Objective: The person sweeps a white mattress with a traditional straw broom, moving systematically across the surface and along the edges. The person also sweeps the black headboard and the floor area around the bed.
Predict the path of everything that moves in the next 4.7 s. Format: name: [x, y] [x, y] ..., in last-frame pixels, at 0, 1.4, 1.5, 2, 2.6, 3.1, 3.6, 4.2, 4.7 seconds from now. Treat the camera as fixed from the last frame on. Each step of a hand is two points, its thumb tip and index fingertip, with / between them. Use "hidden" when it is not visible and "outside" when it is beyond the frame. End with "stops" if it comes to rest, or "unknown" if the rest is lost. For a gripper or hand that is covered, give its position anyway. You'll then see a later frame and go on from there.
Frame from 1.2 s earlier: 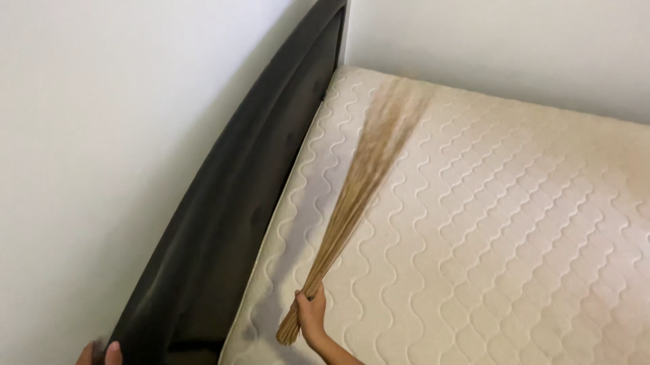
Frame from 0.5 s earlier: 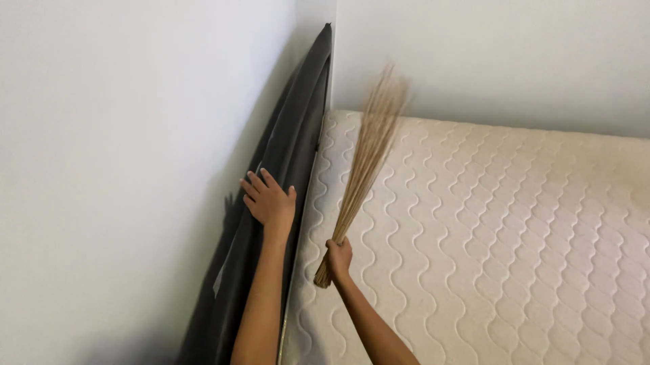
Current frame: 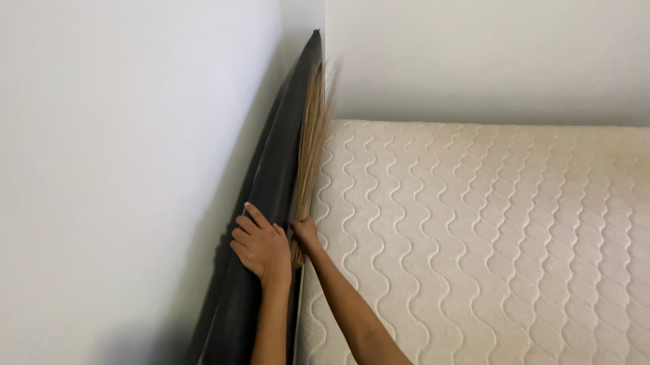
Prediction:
straw broom: [310, 167] [316, 198] [328, 189] [350, 261] [356, 347] [475, 343] outside outside outside
left hand: [273, 224]/[245, 204] [268, 223]/[245, 204] [268, 222]/[244, 203] [271, 220]/[246, 201] [333, 360]/[297, 331] outside outside outside outside
right hand: [291, 221]/[293, 224] [301, 247]/[316, 231] [307, 256]/[323, 238] [352, 343]/[364, 318] outside outside outside outside outside

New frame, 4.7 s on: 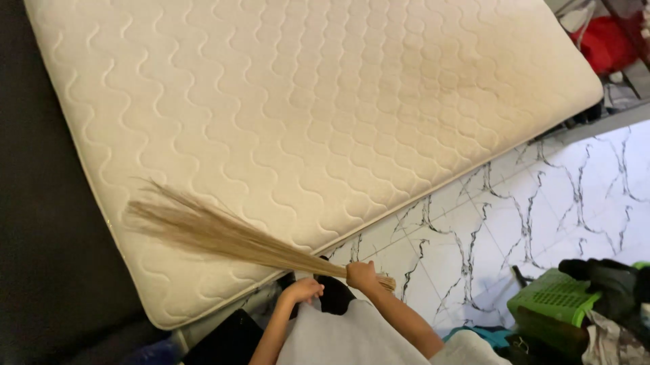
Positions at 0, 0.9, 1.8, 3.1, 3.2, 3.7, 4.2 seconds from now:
straw broom: [254, 246] [317, 220] [357, 249] [426, 199] [458, 204] [484, 167] [624, 157]
left hand: [325, 286]/[321, 295] [259, 266]/[260, 253] [309, 249]/[310, 243] [418, 208]/[404, 204] [444, 209]/[432, 202] [469, 178]/[454, 177] [549, 159]/[543, 154]
right hand: [348, 275]/[349, 270] [346, 292]/[350, 285] [369, 292]/[369, 290] [434, 269]/[431, 270] [437, 268]/[435, 269] [477, 235]/[473, 235] [483, 212]/[480, 211]

